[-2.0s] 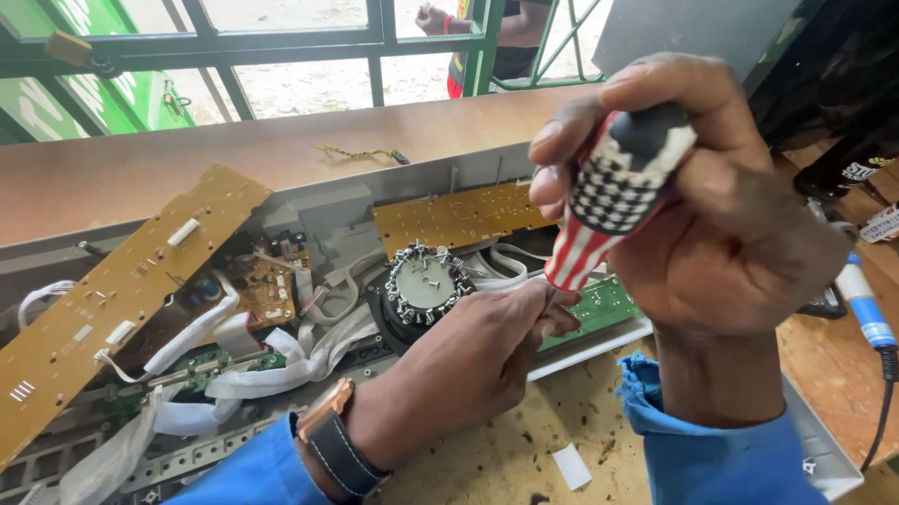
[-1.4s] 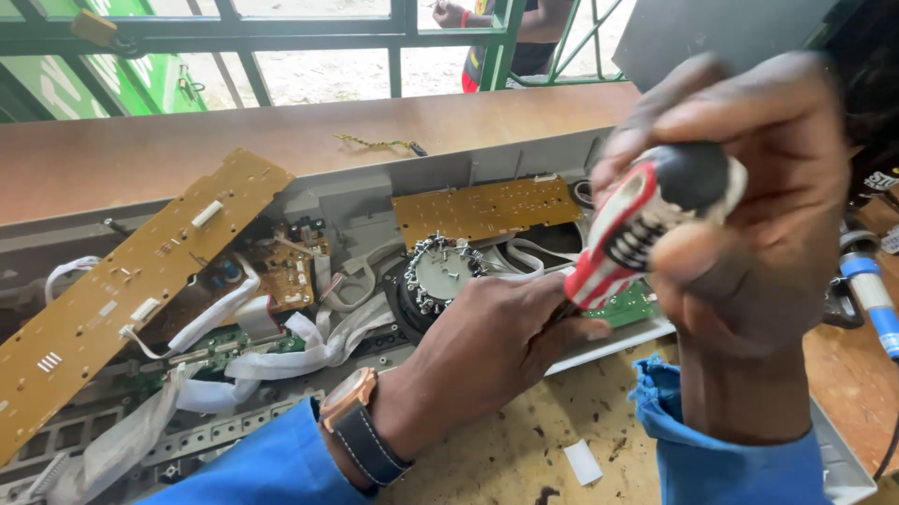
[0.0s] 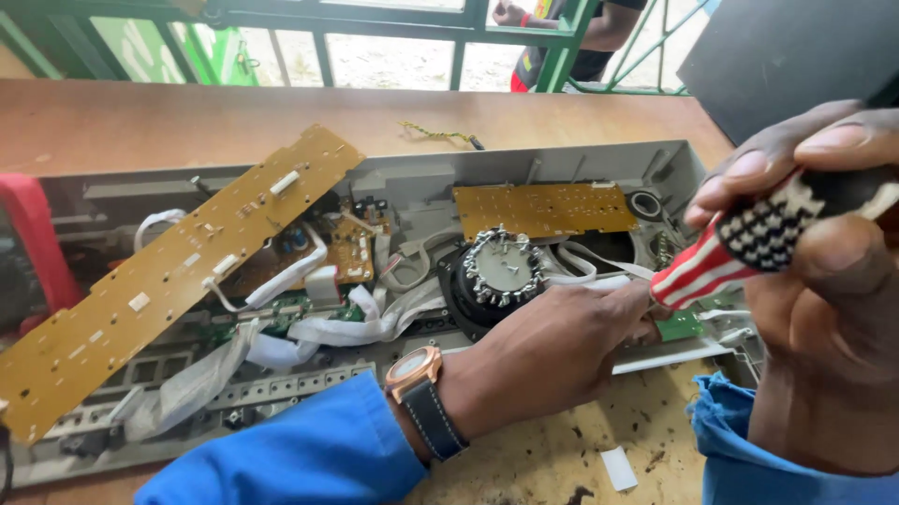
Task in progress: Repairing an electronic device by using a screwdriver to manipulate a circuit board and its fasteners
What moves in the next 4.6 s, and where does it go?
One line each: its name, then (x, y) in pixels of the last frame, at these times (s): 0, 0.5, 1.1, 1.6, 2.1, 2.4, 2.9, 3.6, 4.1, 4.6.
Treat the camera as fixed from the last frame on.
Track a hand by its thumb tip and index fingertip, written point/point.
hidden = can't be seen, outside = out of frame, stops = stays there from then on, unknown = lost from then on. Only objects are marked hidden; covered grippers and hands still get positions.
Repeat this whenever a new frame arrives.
screwdriver with stars-and-stripes handle: (709, 264) (698, 264) (720, 265) (709, 261) (806, 227) (775, 218) (765, 216) (781, 216) (781, 215) (826, 208)
left hand: (620, 347)/(644, 320) (630, 337)/(641, 322) (630, 338)/(641, 319) (622, 337)/(634, 326) (460, 230)/(482, 255) (496, 313)/(486, 294) (475, 287)/(471, 299) (458, 287)/(467, 304) (479, 266)/(493, 280) (543, 259)/(554, 271)
right hand: (823, 235)/(810, 149) (784, 208)/(745, 176) (779, 184)/(723, 212) (832, 196)/(745, 149) outside/(872, 126) outside/(818, 135) outside/(797, 136) outside/(823, 132) outside/(835, 134) outside

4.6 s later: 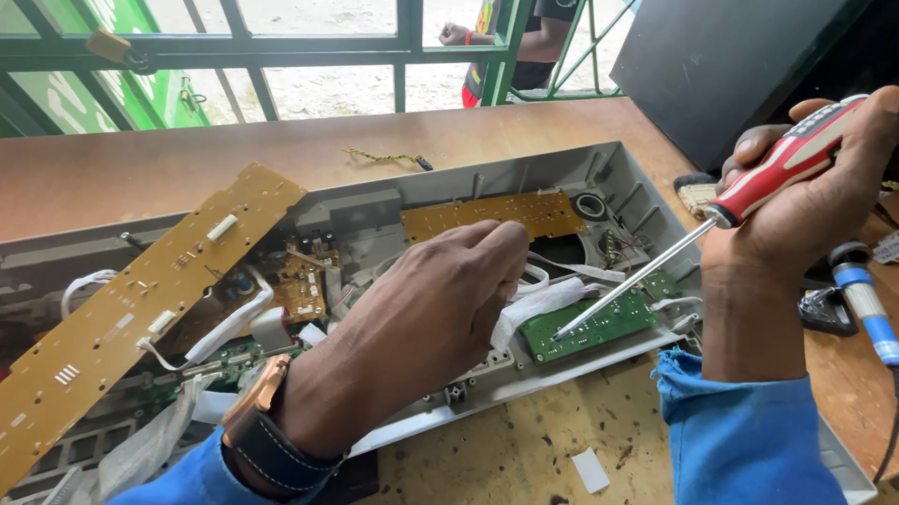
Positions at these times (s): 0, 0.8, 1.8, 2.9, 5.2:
screwdriver with stars-and-stripes handle: (742, 201) (759, 199) (760, 197) (680, 222) (611, 231)
left hand: (481, 282)/(490, 294) (572, 306)/(553, 313) (567, 300)/(551, 285) (528, 454)/(537, 356) (544, 311)/(553, 310)
right hand: (892, 113)/(796, 122) outside/(830, 142) outside/(844, 156) (825, 131)/(777, 136) (660, 145)/(645, 147)

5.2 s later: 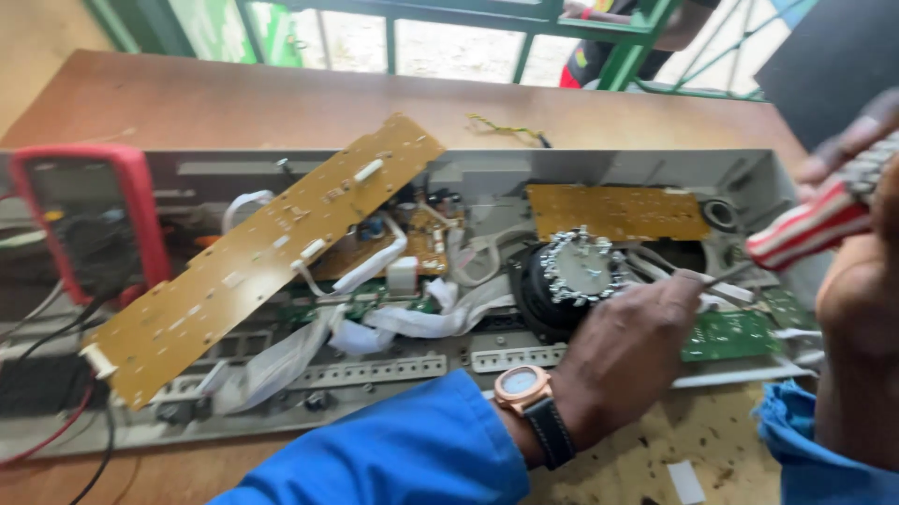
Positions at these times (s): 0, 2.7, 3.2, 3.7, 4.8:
screwdriver with stars-and-stripes handle: (787, 241) hidden hidden outside (872, 246)
left hand: (684, 310)/(692, 311) (680, 316)/(701, 312) (696, 315)/(710, 318) (698, 310)/(714, 310) (689, 314)/(708, 316)

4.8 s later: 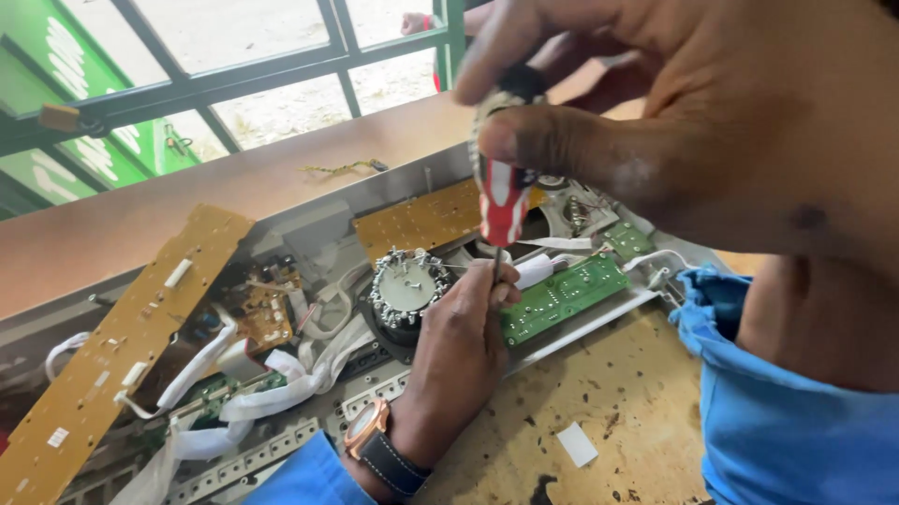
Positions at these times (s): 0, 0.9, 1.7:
screwdriver with stars-and-stripes handle: (503, 208) (488, 223) (519, 183)
right hand: (412, 135)/(504, 108) (545, 123)/(637, 118) (685, 202)/(744, 200)

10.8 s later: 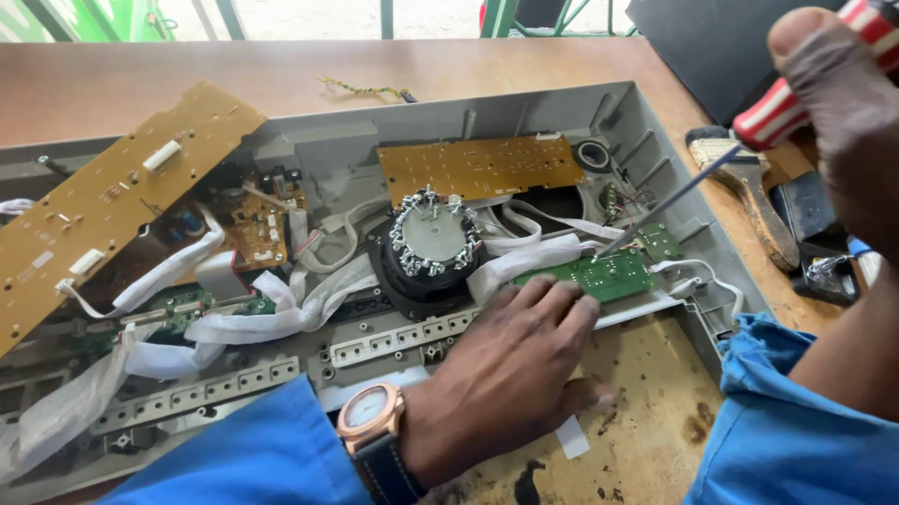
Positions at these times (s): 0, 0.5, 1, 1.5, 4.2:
screwdriver with stars-and-stripes handle: (761, 123) (721, 126) (711, 120) (708, 118) (708, 139)
left hand: (623, 398)/(590, 319) (619, 345)/(566, 319) (584, 296)/(590, 246) (592, 244)/(620, 228) (633, 224)/(619, 241)
right hand: (787, 60)/(770, 66) (737, 31)/(799, 31) outside outside/(786, 16) (791, 12)/(757, 54)

